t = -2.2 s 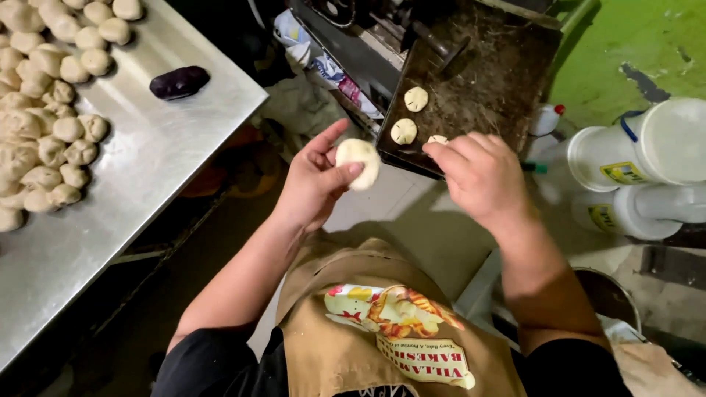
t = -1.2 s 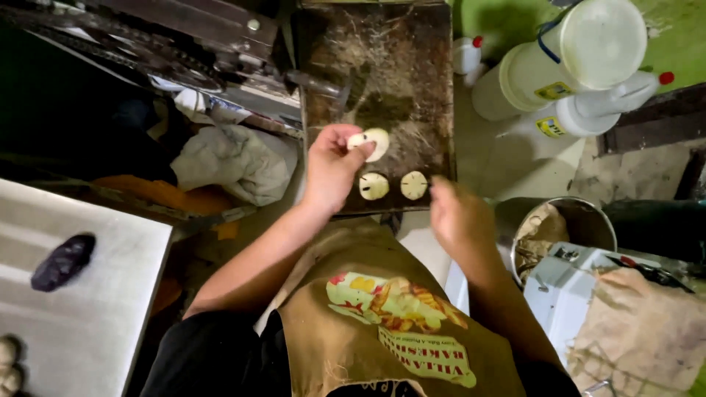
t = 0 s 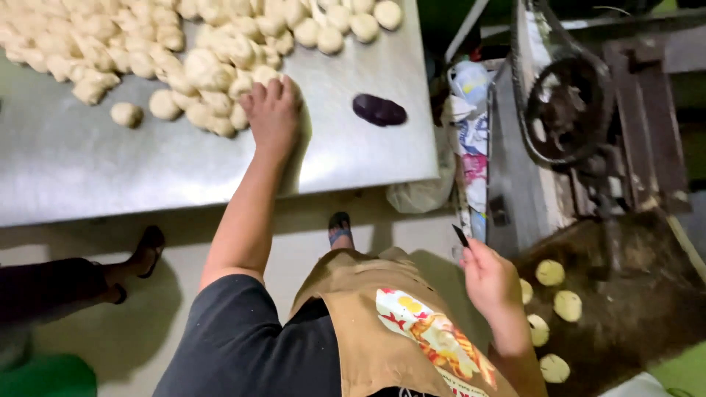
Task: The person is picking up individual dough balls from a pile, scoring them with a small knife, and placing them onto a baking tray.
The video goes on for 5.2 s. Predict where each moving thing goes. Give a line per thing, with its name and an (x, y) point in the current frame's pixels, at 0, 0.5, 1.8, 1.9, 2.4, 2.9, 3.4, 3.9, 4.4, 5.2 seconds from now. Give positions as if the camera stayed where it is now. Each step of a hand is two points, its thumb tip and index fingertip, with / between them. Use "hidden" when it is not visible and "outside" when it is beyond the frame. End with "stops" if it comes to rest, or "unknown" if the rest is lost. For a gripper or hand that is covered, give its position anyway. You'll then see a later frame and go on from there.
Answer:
small knife with teal-tipped handle: (464, 241) (427, 196) (430, 220) (421, 218) (386, 210) (421, 240) (476, 306) (582, 339) (579, 322) (558, 343)
round dough piece: (266, 79) (318, 135) (329, 153) (322, 149) (338, 161) (371, 176) (443, 249) (479, 274) (516, 223) (575, 282)
left hand: (287, 97)/(284, 77) (324, 149)/(324, 136) (338, 167)/(331, 140) (325, 150)/(314, 126) (339, 156)/(335, 138) (372, 185)/(372, 155) (446, 254)/(434, 239) (484, 283)/(480, 262) (525, 232)/(534, 213) (584, 285)/(578, 270)
right hand: (469, 254)/(467, 242) (428, 209)/(424, 202) (435, 230)/(427, 221) (423, 228)/(416, 219) (369, 200)/(363, 188) (420, 250)/(418, 236) (473, 314)/(473, 302) (555, 321)/(536, 306) (563, 296)/(558, 279) (549, 356)/(559, 345)

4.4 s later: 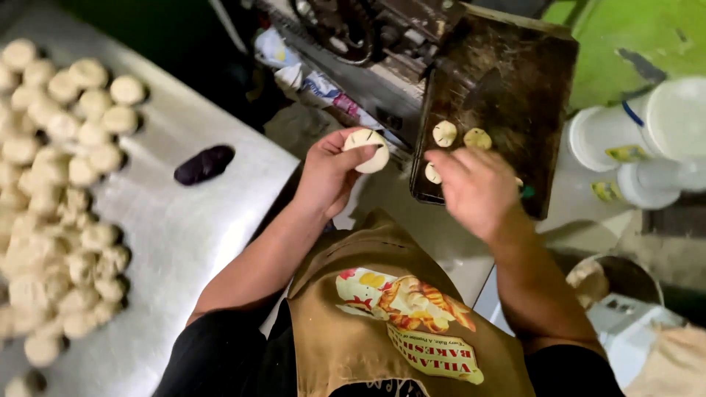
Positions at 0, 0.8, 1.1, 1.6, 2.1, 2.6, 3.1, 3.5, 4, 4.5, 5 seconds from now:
small knife with teal-tipped handle: (469, 171) (489, 185) (559, 215) (519, 186) (358, 201) (297, 217) (316, 199) (329, 199) (308, 211) (271, 250) (323, 256)
round dough piece: (366, 151) (454, 136) (514, 154) (515, 146) stops
round dough piece: hidden hidden hidden hidden hidden (24, 256) (201, 238) (212, 238) (216, 235) (199, 251) (248, 269)
left hand: (376, 152)/(370, 130) (461, 132)/(448, 126) (517, 158)/(520, 142) (446, 142)/(442, 119) (150, 251)/(119, 251) (39, 245)/(58, 247) (184, 219)/(167, 216) (164, 193)/(122, 194) (215, 230)/(205, 228) (197, 247)/(181, 238) (251, 260)/(247, 239)
right hand: (444, 166)/(430, 157) (493, 199)/(491, 186) (557, 223)/(557, 213) (527, 200)/(521, 189) (369, 207)/(358, 203) (309, 225)/(300, 218) (328, 204)/(318, 203) (337, 197)/(327, 198) (316, 218)/(308, 214) (276, 253)/(273, 248) (305, 257)/(291, 254)

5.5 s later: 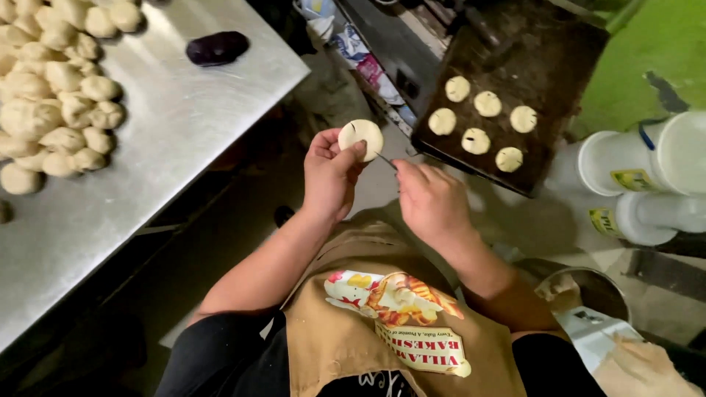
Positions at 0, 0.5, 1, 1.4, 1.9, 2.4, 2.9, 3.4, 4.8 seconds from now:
small knife with teal-tipped handle: (397, 169) (503, 182) (557, 123) (533, 119) (550, 100) (615, 176) (586, 142) (408, 92) (407, 76)
round dough piece: (361, 140) (429, 165) (457, 122) (490, 53) (549, 46) (557, 102) (544, 92) stops
left hand: (360, 144)/(347, 134) (427, 167)/(415, 152) (457, 126)/(463, 89) (495, 50)/(489, 47) (554, 43)/(536, 41) (553, 105)/(554, 93) (517, 91)/(520, 76) (187, 92)/(163, 78) (310, 51)/(299, 35)
right hand: (403, 177)/(396, 164) (486, 185)/(474, 176) (532, 120)/(523, 114) (519, 107)/(511, 94) (548, 111)/(548, 101) (608, 188)/(610, 180) (590, 152)/(583, 145) (418, 100)/(407, 94) (391, 76)/(379, 68)

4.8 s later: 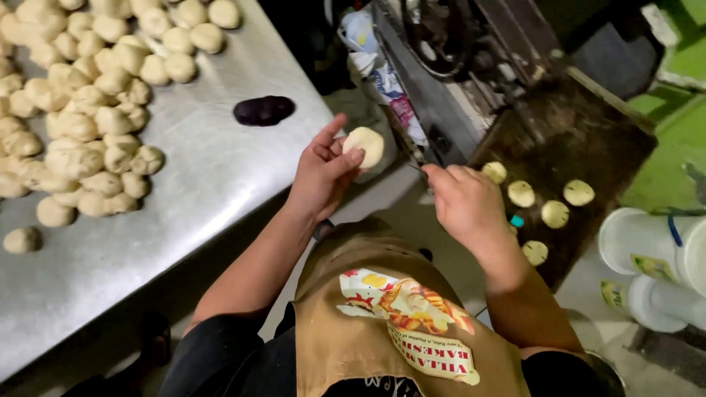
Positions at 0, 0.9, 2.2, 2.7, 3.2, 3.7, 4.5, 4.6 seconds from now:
small knife with teal-tipped handle: (452, 187) (637, 277) (554, 229) (616, 279) (615, 254) (510, 207) (341, 171) (346, 171)
round dough piece: (363, 147) (522, 224) (559, 188) (526, 163) (551, 164) (544, 169) stops
round dough piece: hidden hidden hidden hidden hidden hidden (189, 87) (193, 124)
left hand: (361, 152)/(351, 126) (537, 232)/(530, 216) (569, 185)/(558, 175) (536, 168)/(539, 155) (567, 204)/(561, 165) (390, 211)/(380, 187) (195, 97)/(189, 84) (205, 130)/(197, 104)
right hand: (437, 184)/(426, 172) (602, 259)/(589, 248) (547, 243)/(555, 229) (612, 293)/(615, 283) (616, 269)/(615, 257) (516, 220)/(508, 208) (352, 181)/(343, 170) (356, 179)/(347, 168)

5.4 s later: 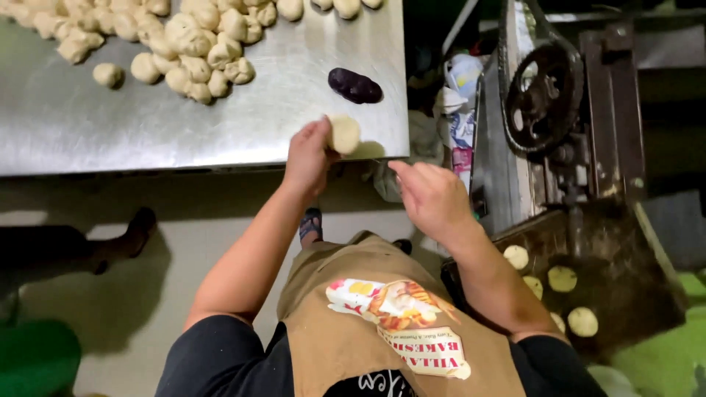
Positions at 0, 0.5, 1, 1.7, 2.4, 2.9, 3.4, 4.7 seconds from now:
small knife with teal-tipped handle: (397, 168) (377, 187) (380, 228) (532, 395) (534, 383) (534, 327) outside (374, 192)
round dough piece: (343, 135) (328, 155) (363, 175) (445, 305) (501, 284) (544, 284) (615, 312) (617, 316)
left hand: (324, 118)/(335, 124) (315, 147)/(321, 117) (357, 178)/(351, 166) (452, 318)/(445, 297) (514, 296)/(515, 278) (558, 286)/(546, 272) (624, 324)/(643, 305) (254, 19)/outside
right hand: (400, 180)/(393, 168) (380, 199)/(376, 186) (380, 241)/(381, 227) (504, 368)/(495, 349) (522, 360)/(520, 341) (527, 339)/(535, 329) outside (382, 206)/(377, 203)

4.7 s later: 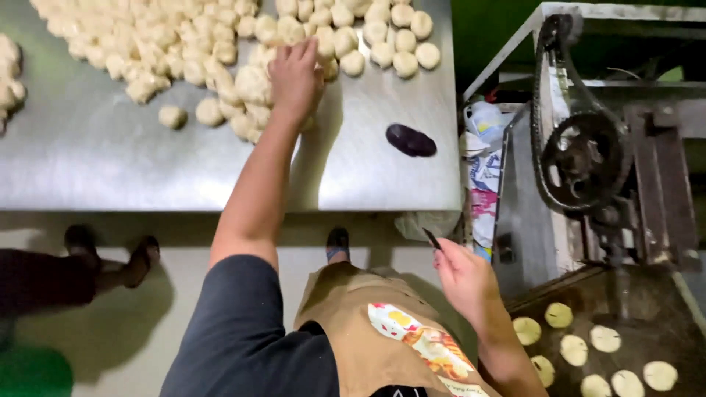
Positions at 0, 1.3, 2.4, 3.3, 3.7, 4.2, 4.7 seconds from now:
small knife with teal-tipped handle: (435, 241) (451, 269) (406, 257) outside outside (651, 394) outside
round dough piece: (300, 53) (336, 153) (388, 210) (517, 350) (581, 359) (651, 324) (681, 364)
left hand: (323, 70)/(317, 42) (341, 151)/(329, 147) (388, 214)/(391, 199) (522, 360)/(528, 343) (593, 377)/(597, 338) (663, 330)/(652, 313) (680, 367)/(704, 351)
right hand: (445, 255)/(438, 252) (456, 281)/(449, 272) (404, 266)/(405, 253) outside/(570, 387) outside (639, 388)/(642, 375) outside

